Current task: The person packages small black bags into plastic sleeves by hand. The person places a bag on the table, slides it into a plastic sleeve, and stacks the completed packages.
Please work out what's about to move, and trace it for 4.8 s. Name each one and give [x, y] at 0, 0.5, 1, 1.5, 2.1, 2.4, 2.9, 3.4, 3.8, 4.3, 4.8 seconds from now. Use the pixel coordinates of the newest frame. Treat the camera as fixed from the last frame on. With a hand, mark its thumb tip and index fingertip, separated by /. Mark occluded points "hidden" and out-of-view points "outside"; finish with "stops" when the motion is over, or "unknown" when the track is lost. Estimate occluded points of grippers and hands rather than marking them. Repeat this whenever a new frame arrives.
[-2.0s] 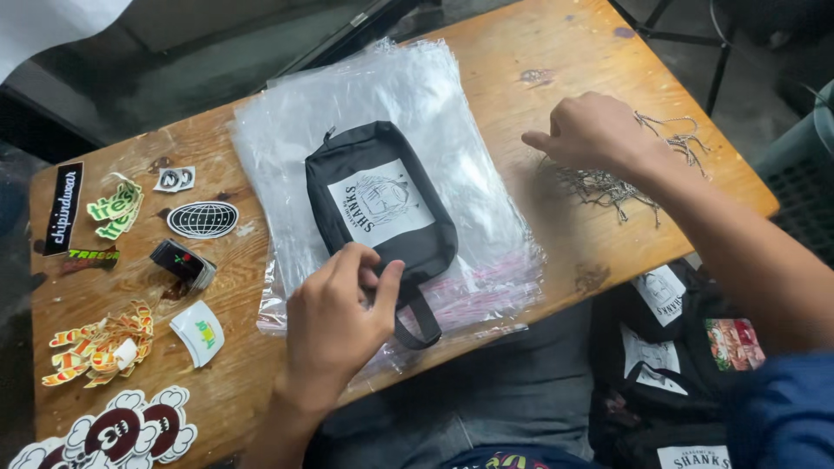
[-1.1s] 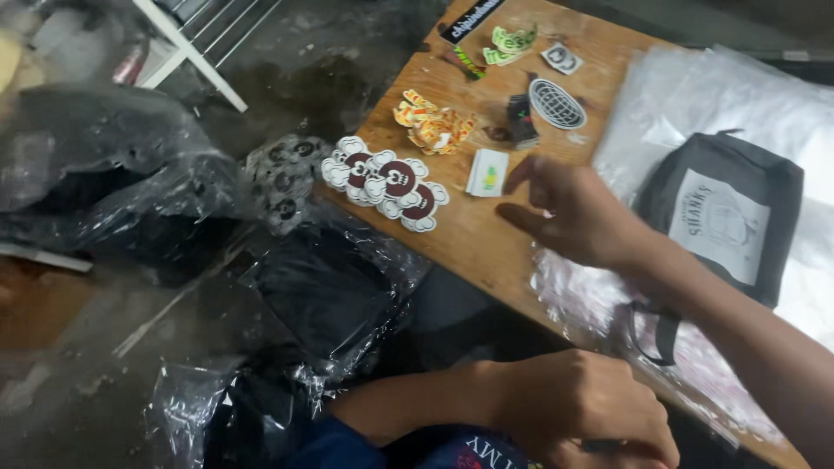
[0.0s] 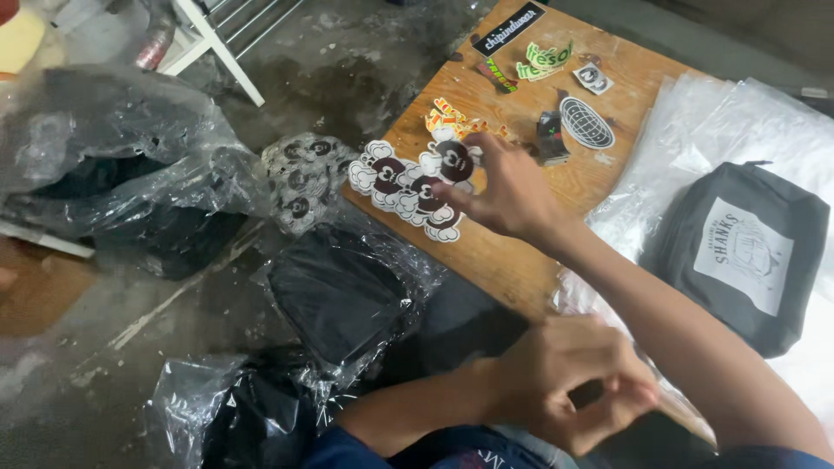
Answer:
skull and crossbones hang tag: [452, 162] [824, 198] [803, 220] [799, 237] [791, 241] [787, 255] [812, 256] [829, 260] outside outside [826, 340]
left hand: [647, 397]/[640, 391] [820, 204]/[815, 188] [813, 222]/[811, 224] [811, 239]/[812, 242] [806, 242]/[807, 244] [814, 255]/[831, 250] [793, 252]/[825, 251] [795, 260]/outside [780, 279]/[825, 266] [682, 352]/[734, 366] [742, 349]/[723, 347]
right hand: [434, 190]/[466, 149] [769, 239]/outside outside outside outside [832, 258]/outside [830, 268]/[826, 250] outside outside [809, 389]/[808, 358] [762, 377]/[795, 361]

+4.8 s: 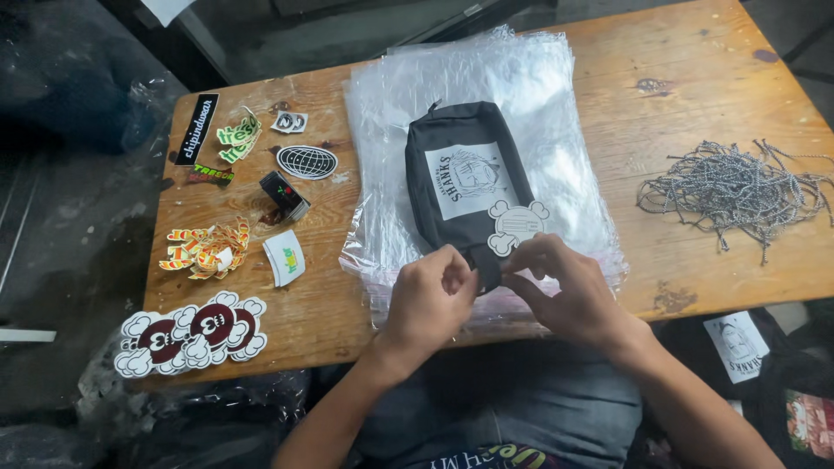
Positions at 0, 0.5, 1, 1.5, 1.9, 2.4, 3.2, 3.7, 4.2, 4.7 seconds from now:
skull and crossbones hang tag: [517, 225] [516, 230] [508, 235] [517, 263] [522, 271] [521, 274] [479, 282] [473, 282] [474, 290] [476, 288]
left hand: [480, 274]/[464, 286] [462, 280]/[465, 287] [463, 230]/[464, 240] [466, 249]/[468, 251] [485, 301]/[474, 292] [493, 322]/[479, 307] [467, 248]/[469, 250] [477, 246]/[480, 238] stops
right hand: [511, 279]/[510, 257] [507, 273]/[500, 259] [517, 262]/[498, 249] [521, 252]/[501, 240] [513, 287]/[517, 280] [515, 292]/[512, 286] [498, 238]/[486, 232] [484, 238]/[477, 231] [479, 249]/[474, 237] [480, 251]/[484, 253]

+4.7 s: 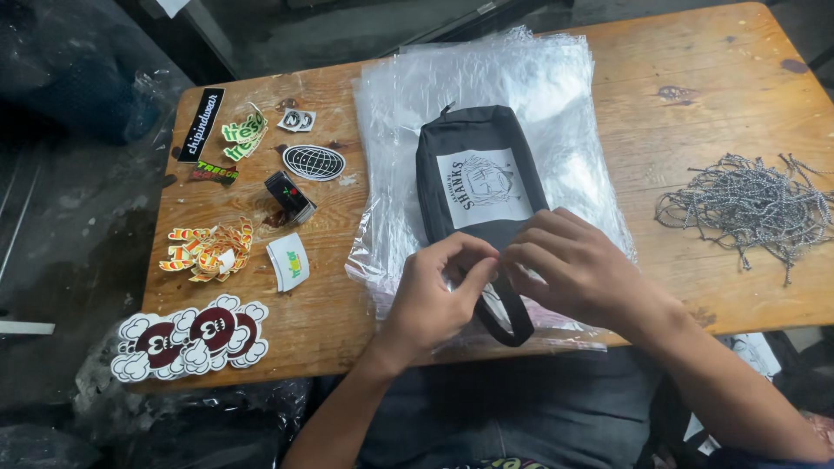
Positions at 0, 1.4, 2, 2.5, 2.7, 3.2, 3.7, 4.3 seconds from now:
left hand: [493, 263]/[501, 257] [504, 286]/[505, 282] [495, 278]/[500, 284] [490, 277]/[493, 286] [488, 270]/[495, 279] [499, 269]/[503, 276] [497, 270]/[498, 276] [469, 280]/[471, 289]
right hand: [500, 266]/[505, 269] [509, 273]/[521, 294] [507, 276]/[498, 278] [504, 277]/[496, 280] [505, 270]/[494, 273] [516, 269]/[509, 269] [521, 269]/[514, 263] [535, 288]/[520, 275]

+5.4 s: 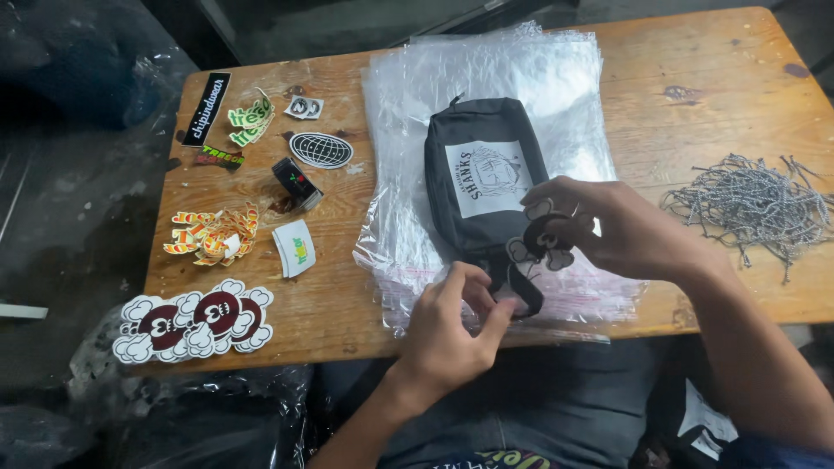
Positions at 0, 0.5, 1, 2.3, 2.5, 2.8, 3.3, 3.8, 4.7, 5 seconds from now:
black zip pouch with white label: [487, 177] [486, 177] [490, 180] [587, 202] [626, 258] [635, 280] [627, 356] [597, 231] [542, 124] [554, 120]
skull and crossbones hang tag: [549, 236] [519, 245] [495, 194] [607, 232] [644, 275] [651, 300] [669, 367] [607, 237] [542, 129] [556, 126]
braided tag string: hidden hidden [495, 238] [624, 292] [672, 334] [674, 353] [740, 426] [632, 291] [554, 170] [564, 168]
clear plastic sleeve: hidden hidden hidden [478, 185] [478, 185] [496, 184] [515, 182] [548, 168] [538, 168] [527, 169]
left hand: [510, 303]/[487, 288] [534, 311]/[497, 295] [518, 309]/[493, 314] [573, 236]/[567, 234] [517, 254]/[489, 263] [473, 270]/[467, 251] [504, 199]/[494, 210] [554, 207]/[540, 218] [525, 284]/[501, 196] [498, 287]/[465, 226]
right hand: [547, 233]/[523, 205] [516, 240]/[492, 210] [493, 169]/[493, 129] [654, 278]/[641, 257] [696, 316]/[689, 296] [696, 338]/[701, 311] [747, 390]/[734, 368] [664, 288]/[651, 260] [581, 168]/[591, 152] [582, 164]/[581, 161]

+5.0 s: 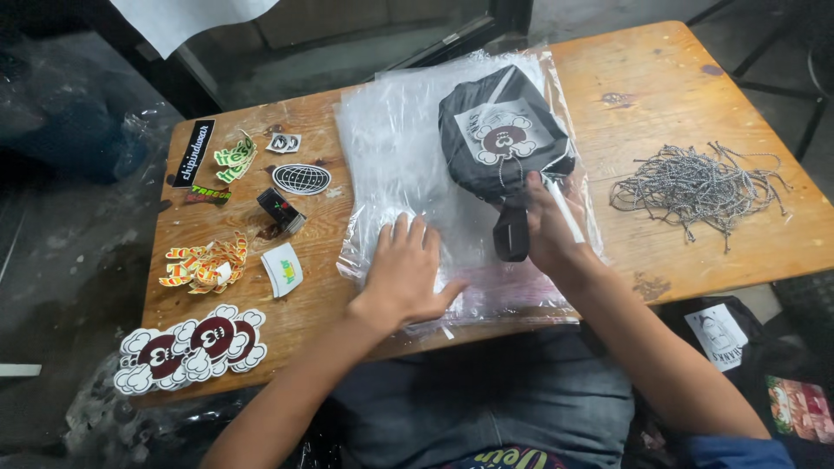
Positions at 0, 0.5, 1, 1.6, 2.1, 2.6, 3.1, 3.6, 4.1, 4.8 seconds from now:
black zip pouch with white label: [504, 134] [492, 130] [502, 138] [484, 151] [475, 154] stops
skull and crossbones hang tag: [504, 139] [493, 138] [504, 142] [486, 154] [478, 161] [479, 171] stops
braided tag string: [511, 173] [502, 178] [510, 177] [491, 182] hidden hidden hidden hidden hidden [483, 192]
clear plastic sleeve: [476, 176] [472, 167] [473, 182] [465, 186] [458, 187] [452, 190] [452, 190] [452, 190] [452, 190] [469, 184]
white sticker with green and yellow logo: hidden hidden hidden hidden hidden hidden hidden [253, 275] [324, 213] [541, 265]
left hand: [466, 285]/[432, 234] [397, 181]/[381, 180] [383, 171]/[385, 177] [365, 170]/[366, 173] [363, 184]/[348, 173] [460, 216]/[449, 171] [418, 235]/[409, 204] [381, 345]/[392, 329] [434, 306]/[419, 272] [487, 285]/[473, 250]
right hand: [526, 168]/[527, 166] [518, 179]/[530, 164] [524, 181]/[545, 167] [506, 182]/[518, 187] [516, 243]/[524, 222] [474, 203]/[466, 158] [419, 205]/[440, 185] [280, 285]/[287, 287] [344, 213]/[338, 208] [577, 277]/[570, 271]

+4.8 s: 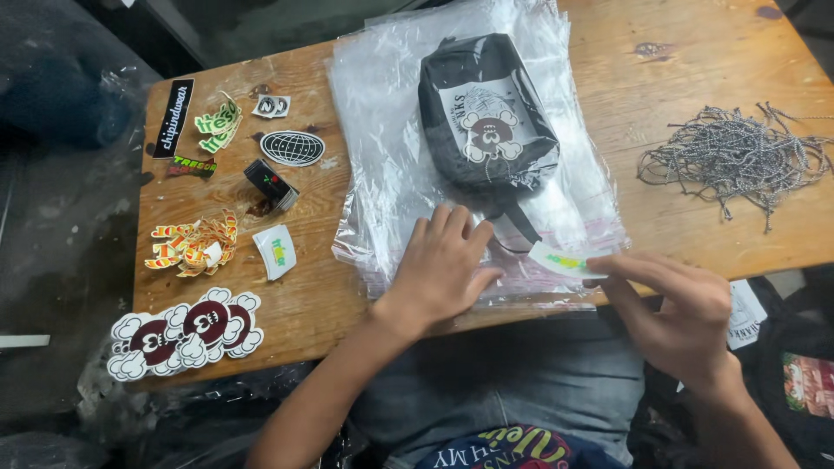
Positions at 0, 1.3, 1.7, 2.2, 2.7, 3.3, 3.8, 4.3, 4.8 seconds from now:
clear plastic sleeve: [480, 156] [476, 152] [473, 156] [473, 156] [471, 155] [468, 154] [470, 149] [471, 143] [469, 135]
white sticker with green and yellow logo: [564, 262] [477, 98] stops
left hand: [498, 272]/[484, 233] [460, 259]/[478, 208] [391, 281]/[412, 243] [369, 303]/[400, 257] [365, 287]/[411, 251] [368, 275]/[399, 243] [372, 247]/[388, 221] [373, 253]/[395, 226] [366, 259]/[397, 238]
right hand: [604, 272]/[596, 267] [449, 187]/[502, 116] [510, 295]/[544, 225] [604, 250]/[591, 226] [591, 239]/[572, 224] [587, 231]/[586, 230] [601, 250]/[572, 200] [577, 243]/[562, 217] [583, 224]/[565, 208]

